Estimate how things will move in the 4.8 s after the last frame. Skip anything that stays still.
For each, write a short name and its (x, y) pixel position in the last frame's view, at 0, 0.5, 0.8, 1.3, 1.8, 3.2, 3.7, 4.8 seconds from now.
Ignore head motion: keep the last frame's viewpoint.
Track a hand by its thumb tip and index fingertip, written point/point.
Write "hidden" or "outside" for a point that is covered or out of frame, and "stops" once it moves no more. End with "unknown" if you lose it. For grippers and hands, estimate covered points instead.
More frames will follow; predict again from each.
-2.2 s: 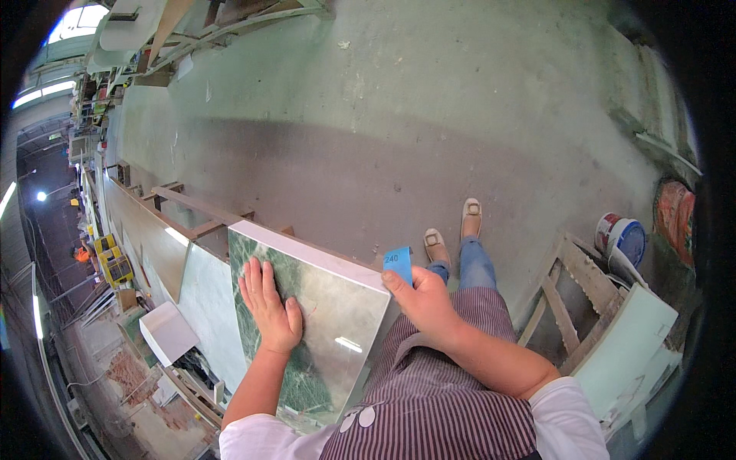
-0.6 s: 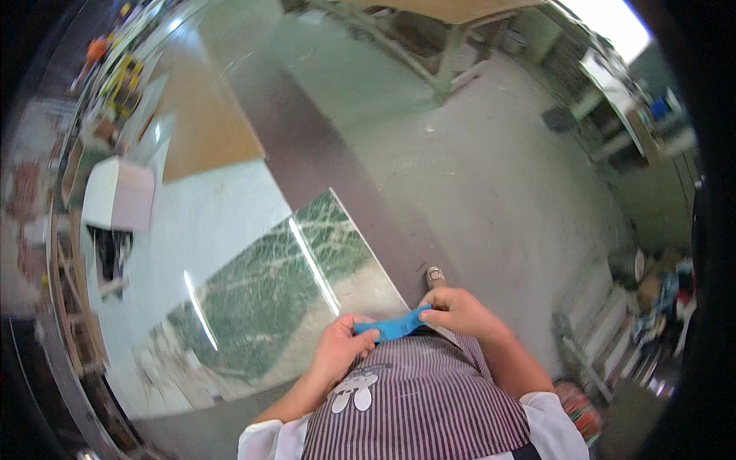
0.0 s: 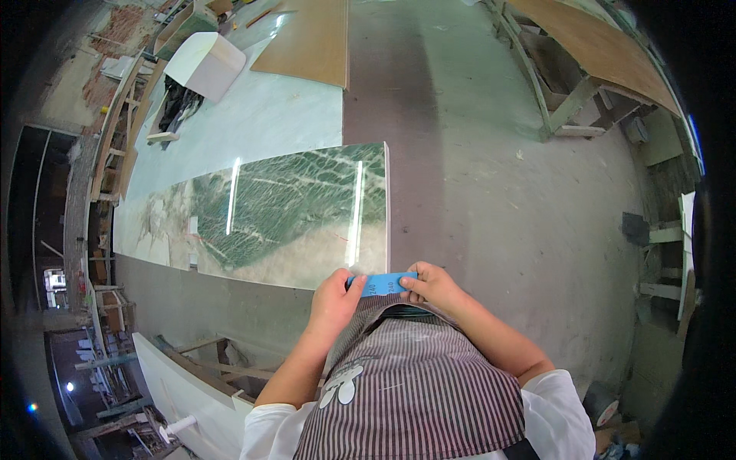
blue sandpaper strip: (382, 284) (384, 279) (390, 280) (372, 284) (380, 289) (382, 225) (381, 194) (440, 222)
left hand: (363, 277)/(352, 285) (367, 278)/(357, 288) (372, 272)/(359, 280) (355, 278)/(347, 280) (362, 282)/(352, 289) (358, 212)/(348, 223) (359, 176)/(348, 187) (360, 136)/(344, 120)
right hand: (402, 278)/(404, 280) (401, 277)/(406, 279) (399, 280)/(405, 281) (389, 284)/(396, 287) (388, 287)/(396, 291) (392, 222)/(399, 234) (389, 184)/(395, 199) (447, 222)/(452, 234)

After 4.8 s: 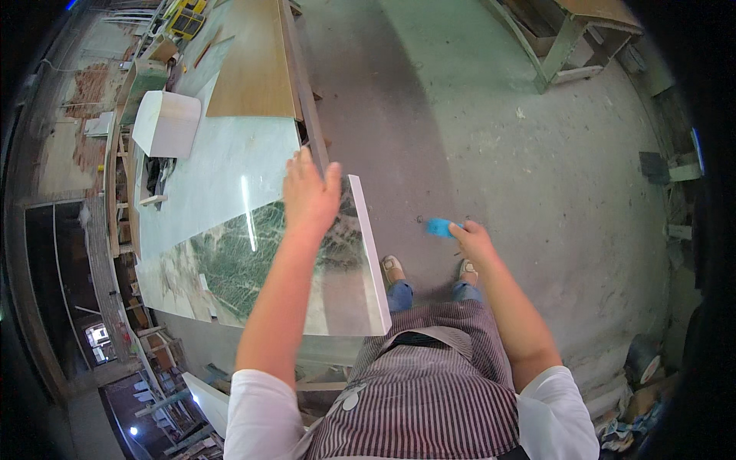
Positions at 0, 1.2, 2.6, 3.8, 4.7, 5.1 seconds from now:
blue sandpaper strip: (440, 228) (478, 270) (503, 173) (536, 175) (496, 181) (515, 187)
left hand: (326, 169)/(305, 155) (251, 314)/(253, 315) (479, 355)/(468, 354) (485, 239)/(475, 230) (472, 311)/(476, 316) (452, 293)/(454, 291)
right hand: (448, 227)/(455, 237) (483, 262)/(494, 265) (506, 169)/(516, 167) (541, 169)/(553, 166) (501, 185)/(508, 167) (518, 191)/(526, 181)

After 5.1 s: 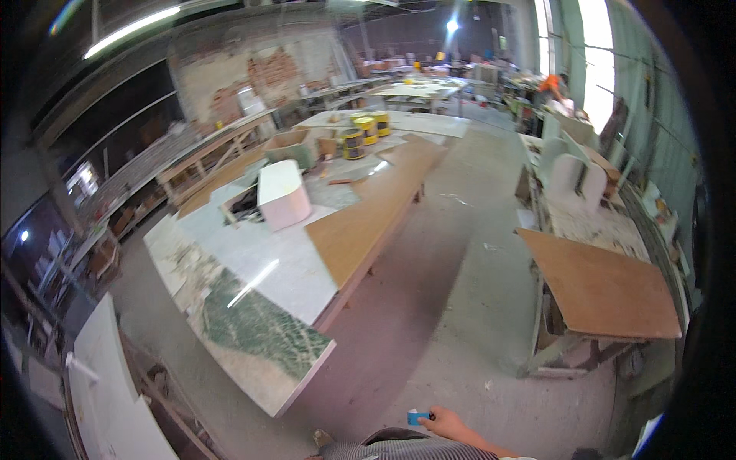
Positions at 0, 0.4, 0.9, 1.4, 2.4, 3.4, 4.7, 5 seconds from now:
blue sandpaper strip: (420, 417) (436, 408) (424, 350) (454, 257) (467, 165) (455, 155) stops
left hand: (328, 451)/(331, 452) (359, 421)/(361, 420) (417, 356)/(419, 349) (438, 255)/(434, 258) (461, 158)/(457, 161) (451, 145)/(448, 145) stops
right hand: (419, 420)/(431, 420) (435, 409)/(442, 413) (434, 346)/(437, 346) (469, 259)/(472, 265) (475, 169)/(476, 174) (458, 161)/(458, 166) (456, 157)/(457, 159) (459, 155)/(460, 157)

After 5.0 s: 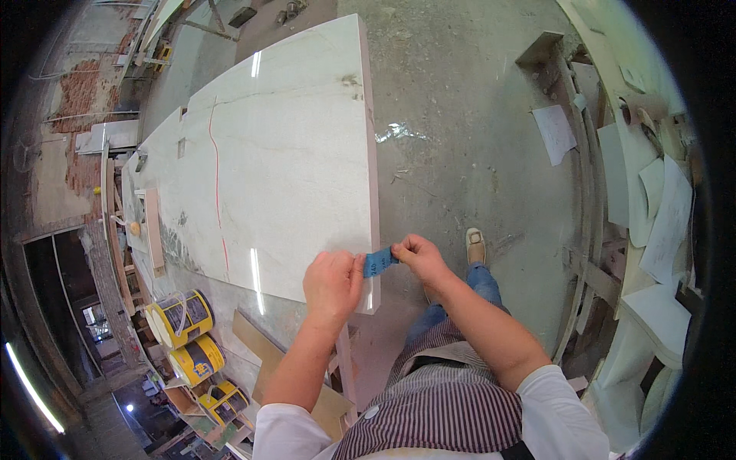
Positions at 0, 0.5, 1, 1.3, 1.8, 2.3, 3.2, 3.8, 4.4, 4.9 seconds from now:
blue sandpaper strip: (379, 261) (375, 245) (371, 223) (359, 202) (354, 162) (359, 131) (346, 62) (443, 128) (426, 49) (375, 55)
left hand: (345, 251)/(336, 265) (346, 231)/(333, 250) (336, 207)/(328, 225) (329, 186)/(321, 208) (326, 144)/(318, 167) (326, 112)/(318, 131) (325, 49)/(313, 63) (373, 49)/(343, 27) (397, 311)/(345, 303) (283, 309)/(254, 310)
right hand: (387, 245)/(394, 252) (386, 229)/(392, 237) (383, 208)/(391, 220) (380, 191)/(388, 202) (375, 155)/(384, 167) (375, 123)/(382, 136) (370, 59)/(379, 69) (445, 118)/(456, 126) (432, 51)/(436, 49) (369, 49)/(375, 57)

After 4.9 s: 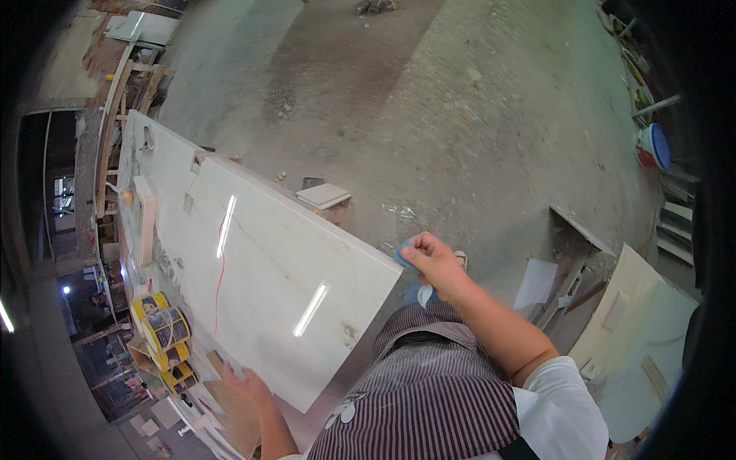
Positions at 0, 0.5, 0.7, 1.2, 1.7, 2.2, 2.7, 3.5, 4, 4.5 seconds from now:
blue sandpaper strip: (406, 255) (398, 277) (415, 269) (409, 273) (314, 220) (305, 216) (372, 241) (236, 168) (246, 171) (219, 151)
left hand: (249, 374)/(229, 366) (264, 292)/(245, 275) (269, 291)/(250, 274) (272, 293)/(252, 275) (280, 292)/(256, 273) (262, 249)/(235, 233) (265, 236)/(236, 223) (266, 235)/(238, 225) (269, 237)/(243, 229) (281, 240)/(262, 236)
right hand: (405, 248)/(406, 250) (400, 262)/(403, 270) (408, 262)/(411, 271) (399, 279)/(409, 270) (304, 228)/(326, 220) (291, 218)/(316, 207) (350, 245)/(368, 229) (227, 169)/(243, 166) (233, 172)/(248, 166) (206, 155)/(218, 152)

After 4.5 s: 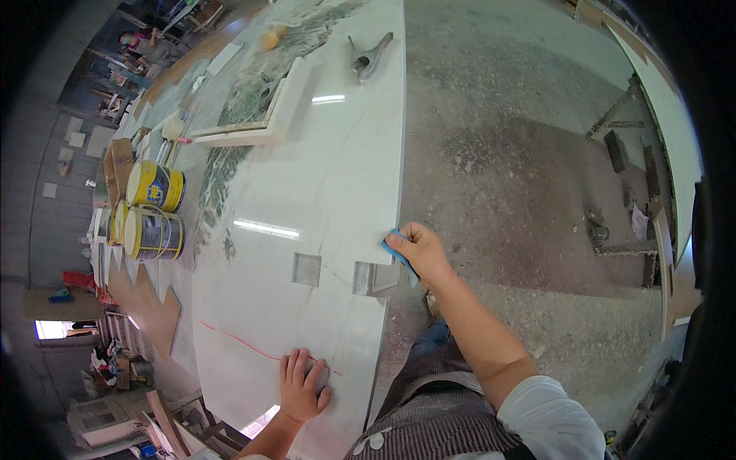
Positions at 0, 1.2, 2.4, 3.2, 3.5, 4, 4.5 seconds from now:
blue sandpaper strip: (398, 251) (405, 92) (398, 42) (427, 20) outside (418, 9) (406, 33)
metal spring clamp: (368, 61) (359, 46) (330, 53) (328, 65) (339, 30) stops
left hand: (327, 387)/(320, 361) (355, 73)/(348, 48) (335, 70)/(318, 51) (340, 80)/(317, 64) (406, 27)/(389, 14) (404, 11)/(407, 18) (374, 13)/(369, 13)
right hand: (387, 230)/(397, 239) (395, 87)/(403, 102) (394, 35)/(400, 51) (425, 14)/(423, 19) outside (431, 7)/(427, 2) (405, 30)/(409, 38)

